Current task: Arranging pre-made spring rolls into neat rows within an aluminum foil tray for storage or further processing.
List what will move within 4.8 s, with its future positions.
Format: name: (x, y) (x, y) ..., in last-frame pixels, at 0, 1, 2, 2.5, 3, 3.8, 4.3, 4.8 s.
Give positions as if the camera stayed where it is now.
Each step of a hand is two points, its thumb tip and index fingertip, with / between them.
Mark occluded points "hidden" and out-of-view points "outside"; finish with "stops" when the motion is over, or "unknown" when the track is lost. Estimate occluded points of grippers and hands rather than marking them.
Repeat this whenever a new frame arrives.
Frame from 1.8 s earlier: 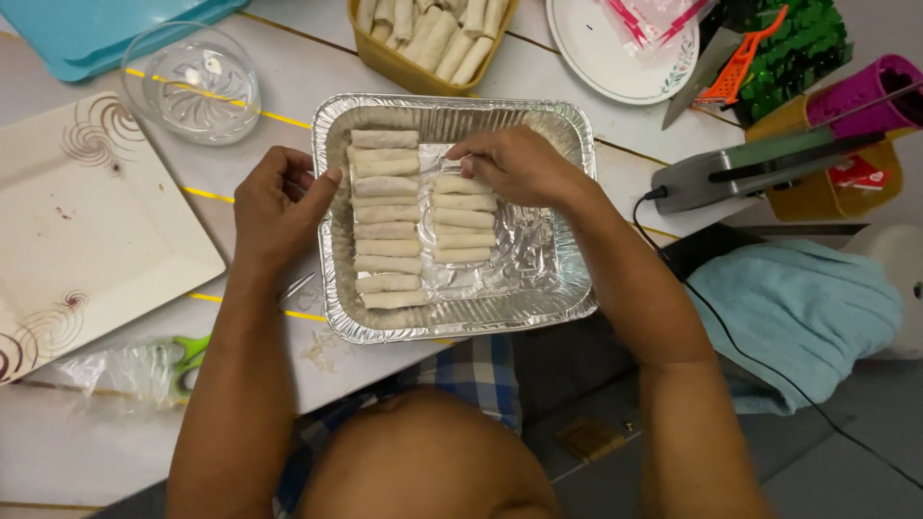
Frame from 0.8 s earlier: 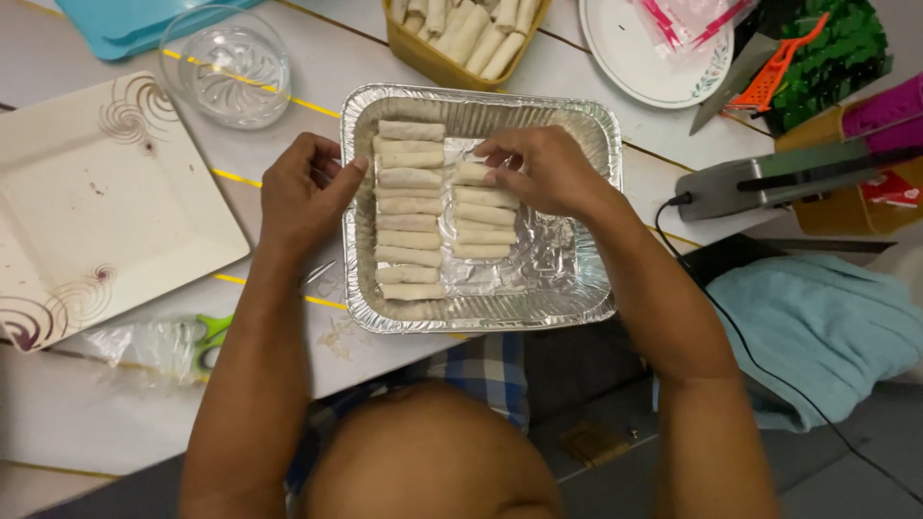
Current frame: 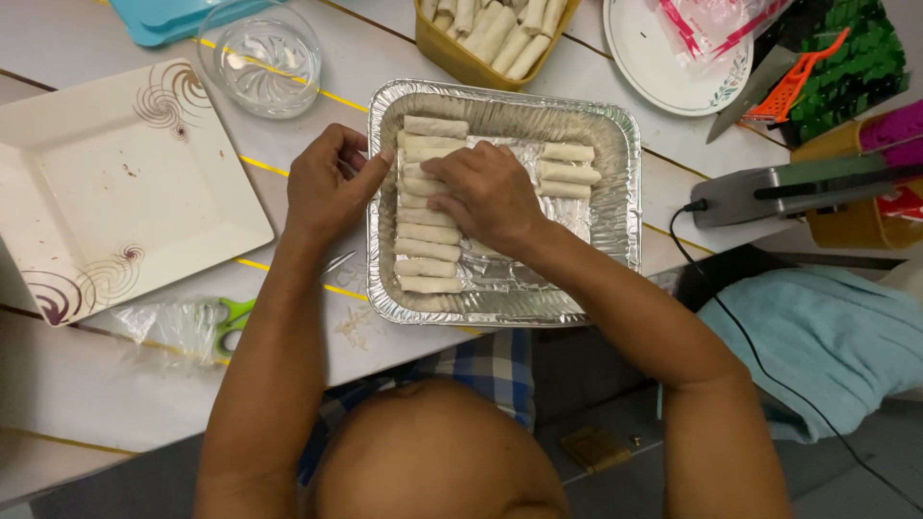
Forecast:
right hand: (431, 198)/(427, 167) (446, 207)/(442, 185) (498, 131)/(497, 107) (499, 133)/(498, 113) (501, 139)/(499, 120) (472, 158)/(464, 145) (436, 201)/(435, 183) (431, 195)/(436, 191)

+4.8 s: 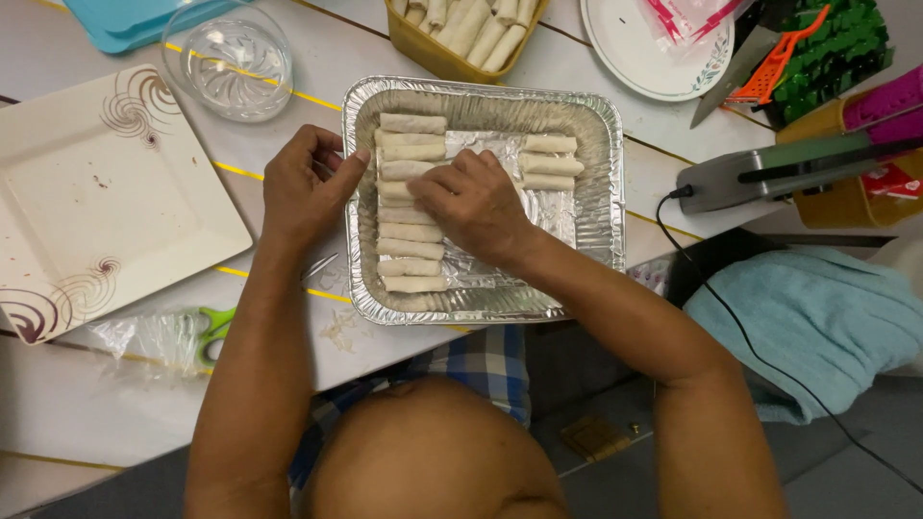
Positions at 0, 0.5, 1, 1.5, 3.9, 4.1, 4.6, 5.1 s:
pale spring roll: hidden hidden hidden hidden hidden outside (484, 125) (481, 136)
right hand: (410, 192)/(415, 189) (486, 147)/(484, 140) (493, 153)/(482, 148) (503, 149)/(484, 147) outside outside (485, 123)/(488, 134) (505, 107)/(492, 104)

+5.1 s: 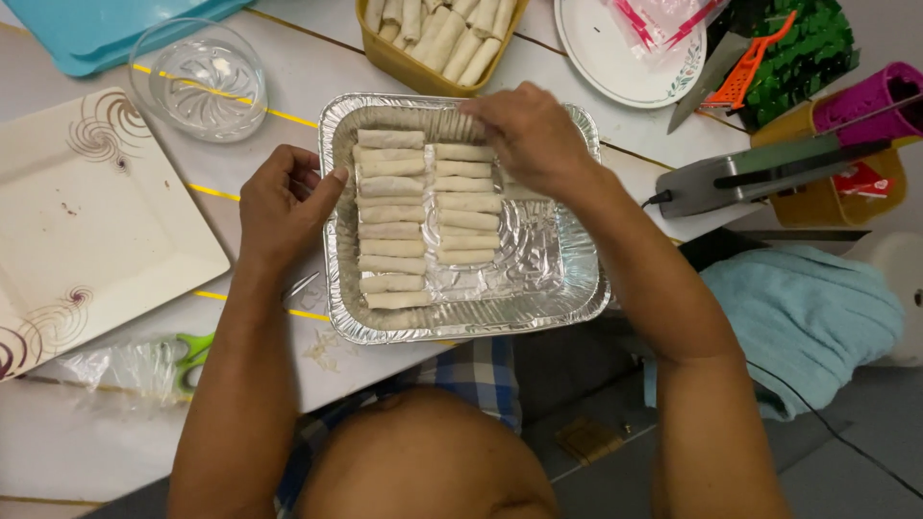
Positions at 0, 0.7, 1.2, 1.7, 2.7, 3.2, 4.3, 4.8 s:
pale spring roll: hidden hidden hidden hidden (495, 15) (460, 138) stops
right hand: (482, 123)/(470, 121) (496, 145)/(485, 148) (512, 113)/(511, 98) (513, 17)/outside outside (465, 138)/(469, 136) (518, 92)/(508, 80) (512, 101)/(508, 84)

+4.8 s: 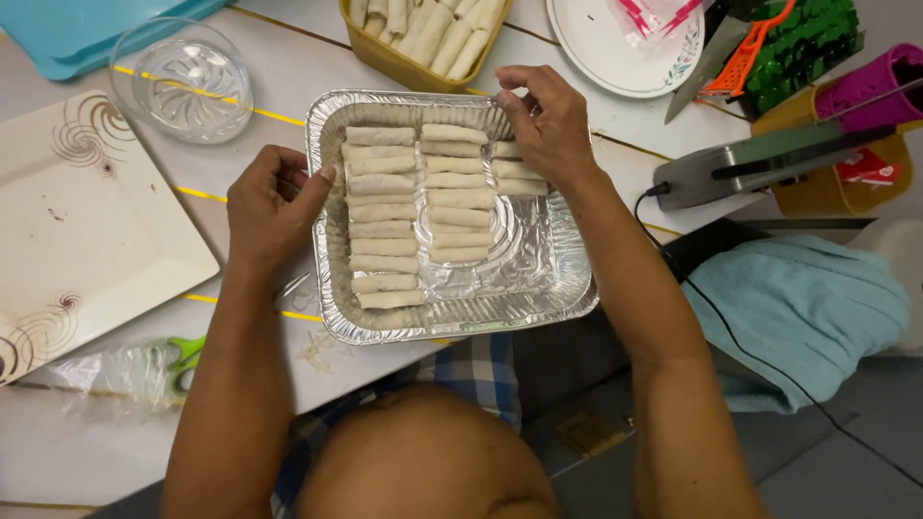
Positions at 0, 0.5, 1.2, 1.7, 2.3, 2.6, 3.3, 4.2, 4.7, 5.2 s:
pale spring roll: hidden hidden hidden (443, 35) (453, 123) (448, 149) stops
right hand: (503, 94)/(497, 76) (487, 33)/(480, 5) (446, 46)/(446, 23) (459, 38)/(439, 25) (470, 137)/(472, 145) (464, 157)/(466, 152) (509, 140)/(507, 111) (484, 131)/(487, 116) (471, 39)/(465, 15) (459, 51)/(474, 56)

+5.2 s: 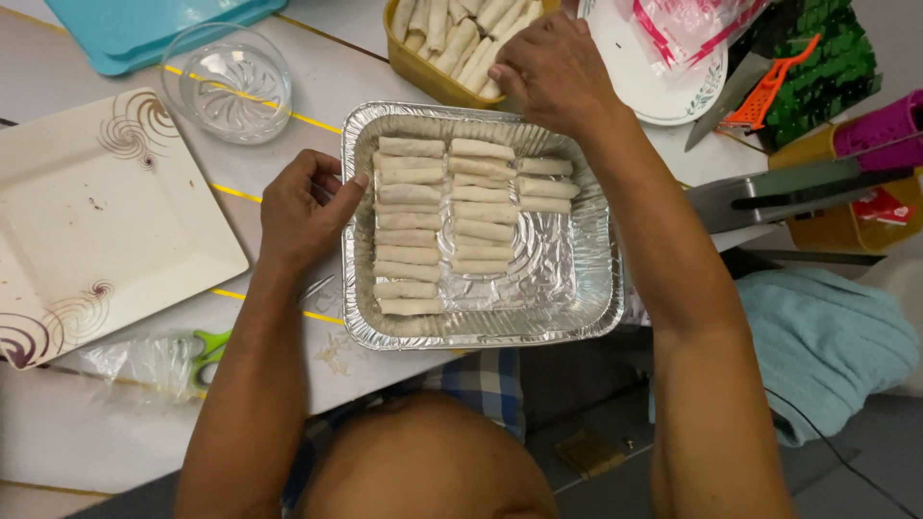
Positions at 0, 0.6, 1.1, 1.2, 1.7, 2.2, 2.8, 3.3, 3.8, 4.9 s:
pale spring roll: (496, 82) (498, 78) (513, 65) (525, 62) (483, 186) (484, 184) (485, 185) (482, 182) (480, 164) (410, 147)
right hand: (494, 71)/(507, 76) (509, 70)/(509, 65) (523, 65)/(517, 51) (539, 65)/(529, 57) (496, 195)/(491, 179) (490, 193)/(501, 175) (520, 172)/(527, 165) (492, 192)/(494, 178) (495, 175)/(497, 165) (434, 155)/(439, 149)

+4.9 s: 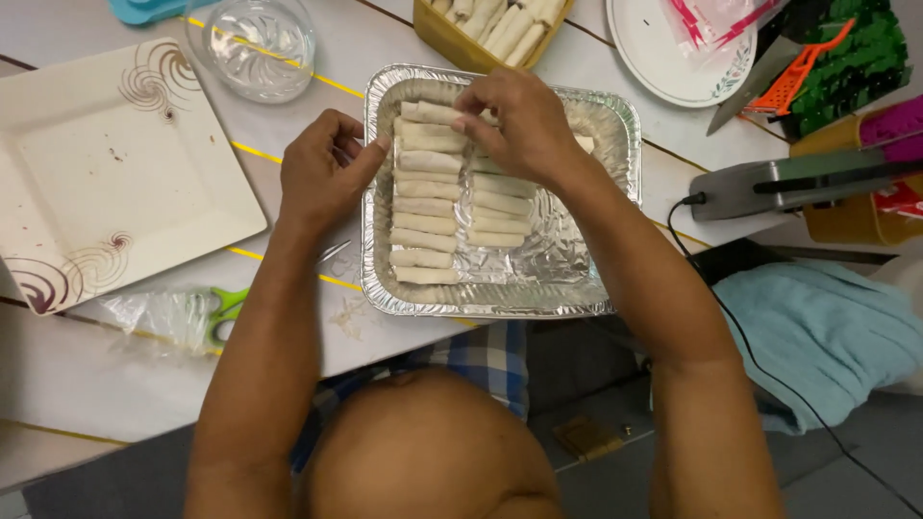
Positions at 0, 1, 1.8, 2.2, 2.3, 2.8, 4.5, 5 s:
right hand: (457, 122)/(462, 116) (477, 97)/(466, 94) (463, 120)/(459, 109) (492, 85)/(486, 79) (495, 83)/(488, 77) (494, 96)/(488, 87) unknown

